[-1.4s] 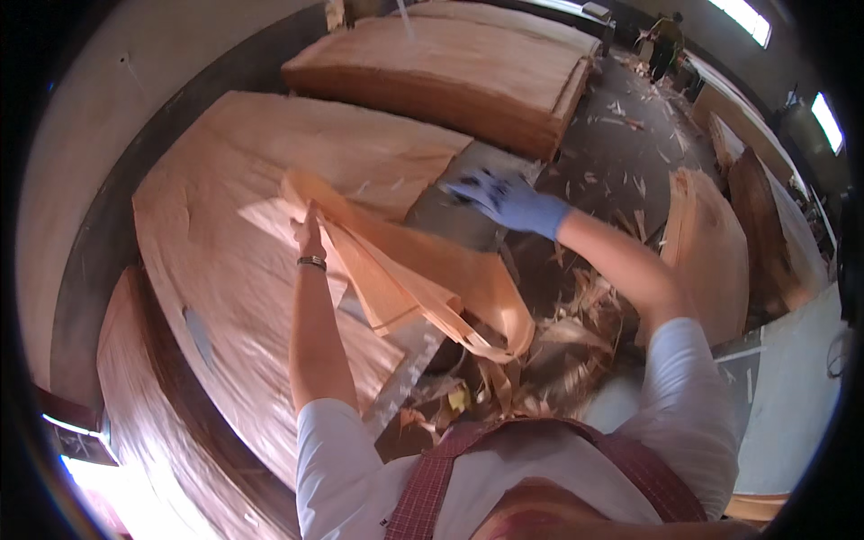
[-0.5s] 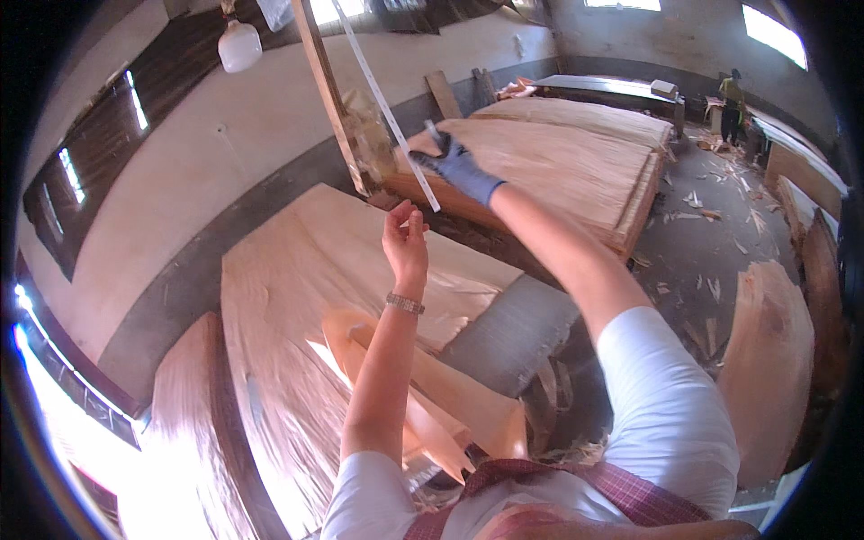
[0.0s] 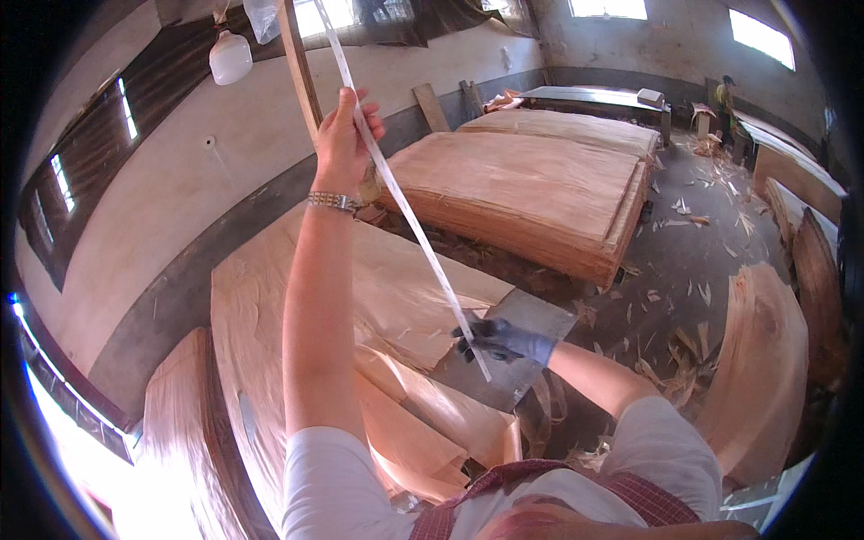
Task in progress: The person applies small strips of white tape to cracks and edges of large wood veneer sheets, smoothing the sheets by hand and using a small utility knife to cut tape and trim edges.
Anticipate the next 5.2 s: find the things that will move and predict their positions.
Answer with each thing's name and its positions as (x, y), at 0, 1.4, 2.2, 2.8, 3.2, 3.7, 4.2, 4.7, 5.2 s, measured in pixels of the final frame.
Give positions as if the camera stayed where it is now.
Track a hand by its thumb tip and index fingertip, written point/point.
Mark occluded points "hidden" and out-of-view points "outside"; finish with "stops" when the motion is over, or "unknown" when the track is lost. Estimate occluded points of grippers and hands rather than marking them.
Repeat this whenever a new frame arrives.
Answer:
long white tape strip: (412, 223) outside (414, 531) (515, 463) (500, 490) (489, 495) (414, 539) outside (472, 508)
small utility knife: (466, 331) (467, 471) (544, 427) (571, 408) hidden hidden hidden hidden hidden
left hand: (348, 90)/(367, 94) (458, 478)/(459, 475) outside (442, 495)/(444, 498) (445, 490)/(429, 493) (438, 497)/(442, 494) outside outside (465, 514)/(466, 513)
right hand: (469, 342)/(458, 340) (458, 513)/(462, 469) (467, 505)/(469, 500) (558, 421)/(561, 408) (513, 518)/(510, 514) (462, 492)/(467, 484) (474, 489)/(476, 484) outside (495, 504)/(492, 496)

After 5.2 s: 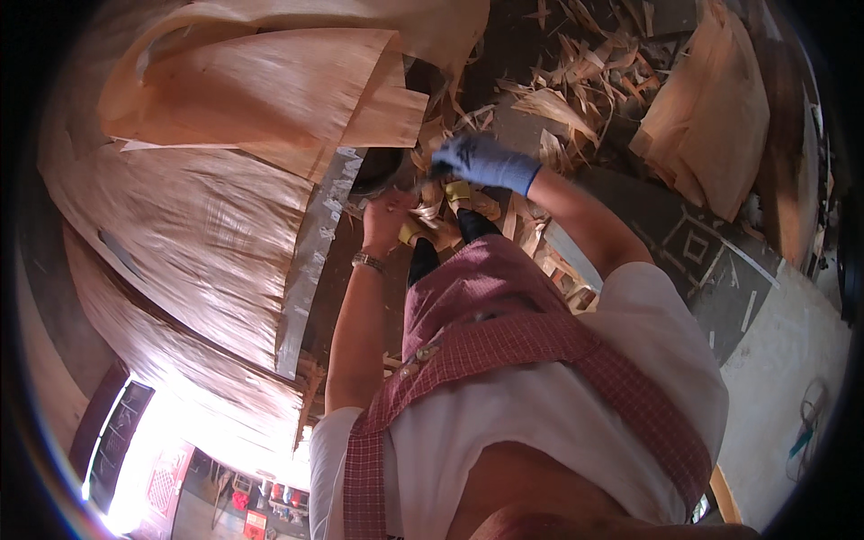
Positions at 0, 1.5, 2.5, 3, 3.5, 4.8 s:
long white tape strip: (416, 186) (415, 210) (429, 146) (353, 247) hidden (196, 434)
small utility knife: hidden hidden hidden hidden (363, 303) (174, 407)
left hand: (409, 198)/(411, 195) (412, 204)/(401, 198) (377, 179)/(364, 152) (334, 344)/(334, 356) (380, 343)/(381, 344) (183, 443)/(182, 439)
right hand: (449, 171)/(439, 159) (426, 216)/(423, 210) (395, 163)/(396, 150) (396, 155)/(399, 140) (371, 314)/(355, 309) (180, 412)/(178, 409)

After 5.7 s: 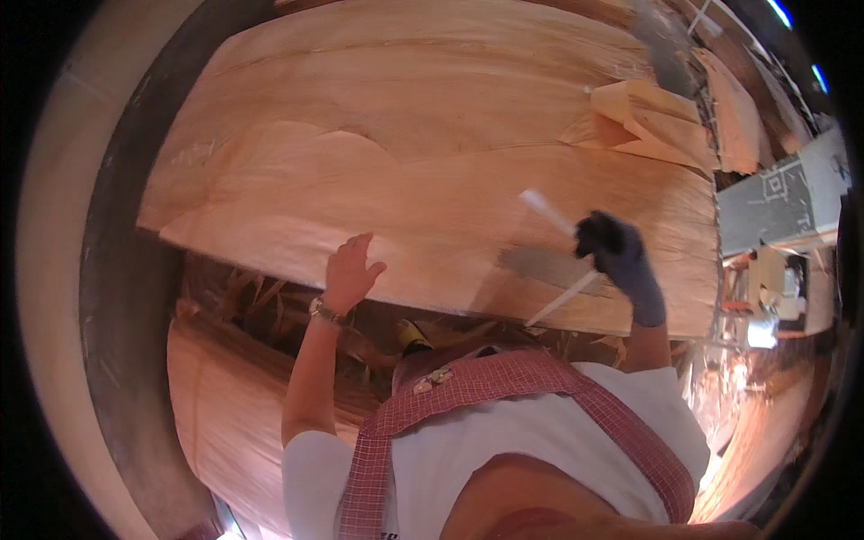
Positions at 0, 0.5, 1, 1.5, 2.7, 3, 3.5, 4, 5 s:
long white tape strip: (567, 294) (424, 175) (414, 118) (378, 124) (398, 158) (440, 218) (442, 201) (469, 216) (485, 206)
small utility knife: (589, 232) (425, 84) (423, 117) (375, 81) (465, 120) (532, 166) (529, 165) (564, 159) (425, 174)
left hand: (381, 264)/(368, 233) (361, 149)/(360, 127) (402, 127)/(412, 109) (340, 97)/(345, 81) (346, 126)/(350, 107) (429, 133)/(441, 107) (504, 163)/(513, 154) (539, 162)/(554, 152) (396, 184)/(408, 161)
right hand: (589, 233)/(582, 227) (409, 92)/(407, 98) (419, 122)/(426, 122) (362, 88)/(366, 90) (444, 128)/(444, 134) (516, 166)/(514, 174) (513, 165)/(506, 171) (554, 162)/(555, 169) (415, 179)/(418, 184)

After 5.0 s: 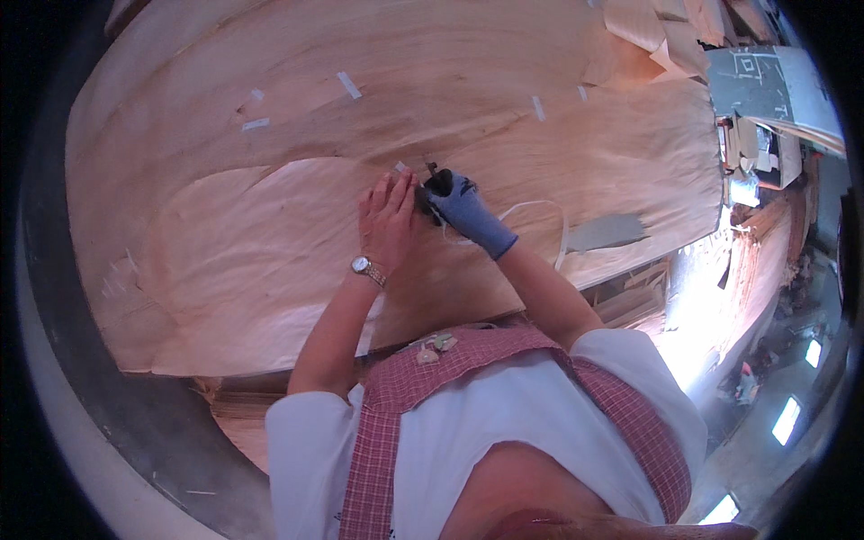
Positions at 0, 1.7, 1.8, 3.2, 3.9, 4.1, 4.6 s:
long white tape strip: (540, 205) (365, 288) (335, 288) (183, 255) (183, 259) (173, 243) (189, 249)
small utility knife: (435, 174) (249, 214) (222, 212) (151, 220) (174, 285) (171, 275) (191, 287)
left hand: (410, 209)/(415, 175) (294, 263)/(292, 244) (270, 251)/(267, 234) (154, 276)/(142, 264) (156, 304)/(143, 294) (184, 312)/(169, 300) (217, 320)/(189, 307)
right hand: (426, 187)/(430, 189) (260, 233)/(256, 220) (233, 229)/(230, 217) (152, 235)/(159, 223) (176, 295)/(184, 294) (182, 288)/(183, 279) (200, 294)/(197, 281)

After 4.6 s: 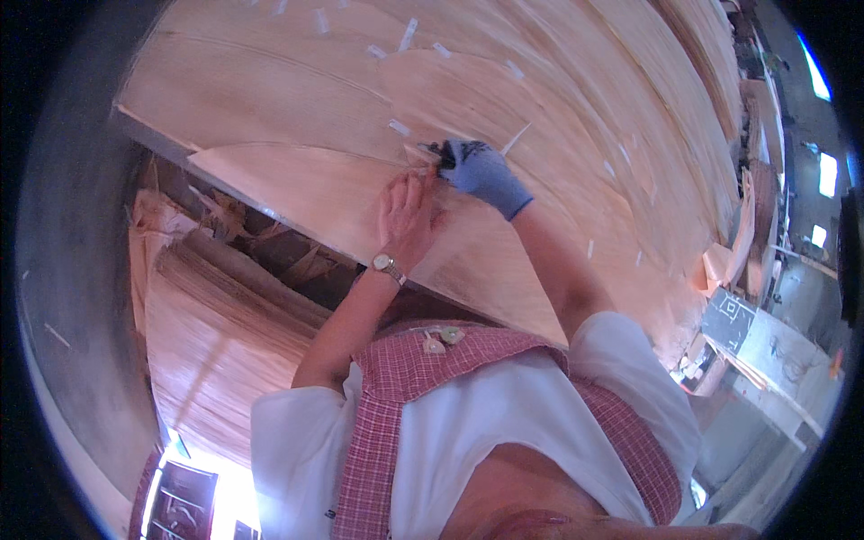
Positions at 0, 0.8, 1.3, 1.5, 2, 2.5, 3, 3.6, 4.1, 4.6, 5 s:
long folded wood veneer sheet: (715, 266) (715, 266) (715, 266) (715, 266) (715, 266) (715, 266) (715, 266) (715, 266) (715, 266) (709, 273) (699, 325)
long white tape strip: (514, 139) (243, 142) (293, 217) (310, 230) (366, 218) (405, 162) (578, 285) (622, 358) (673, 292) (682, 286) (694, 380)
small utility knife: (433, 148) (267, 130) (287, 144) (335, 151) (396, 155) (382, 170) (582, 299) (621, 367) (665, 355) (709, 293) (689, 346)
left hand: (441, 210)/(431, 166) (256, 185)/(235, 154) (235, 179)/(235, 145) (255, 173)/(260, 142) (343, 184)/(355, 153) (353, 186)/(369, 160) (439, 161)/(454, 139) (633, 289)/(648, 274) (707, 287)/(718, 290) (709, 271)/(710, 269) (698, 334)/(709, 315)
right hand: (443, 168)/(454, 154) (256, 145)/(259, 150) (278, 157)/(289, 156) (314, 162)/(315, 170) (383, 163)/(401, 162) (386, 186)/(388, 177) (576, 299)/(571, 291) (619, 371)/(615, 365) (665, 353)/(665, 350) (705, 294)/(711, 289) (689, 347)/(695, 341)

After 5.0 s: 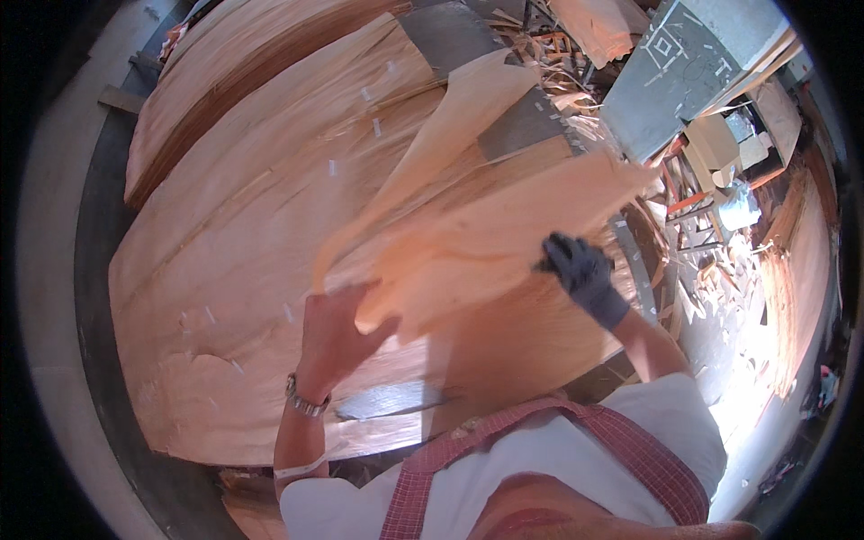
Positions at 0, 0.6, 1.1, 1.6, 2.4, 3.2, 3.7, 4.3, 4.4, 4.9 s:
long folded wood veneer sheet: (452, 250) (485, 293) (339, 302) (361, 291) (364, 312) (390, 343) (385, 364) (383, 368) (384, 373) (389, 365)
long white tape strip: (300, 468) (321, 329) (272, 474) (388, 535) (306, 474) (393, 530) (407, 522) (401, 529) (398, 534) (395, 506)
small utility knife: (545, 263) (566, 319) (573, 185) (622, 165) (514, 232) (531, 311) (524, 353) (522, 367) (520, 363) (517, 378)
left hand: (392, 311)/(363, 261) (361, 168)/(356, 172) (173, 391)/(178, 382) (353, 401)/(343, 393) (302, 369)/(292, 360) (349, 430)/(345, 416) (343, 438)/(336, 423) (328, 449)/(319, 429) (318, 452)/(307, 432) (333, 441)/(324, 420)
right hand: (552, 262)/(546, 240) (576, 317)/(566, 299) (571, 191)/(564, 173) (646, 176)/(638, 153) (521, 237)/(511, 219) (533, 303)/(511, 300) (526, 344)/(496, 347) (524, 363)/(495, 362) (523, 363)/(494, 358) (517, 369)/(492, 373)

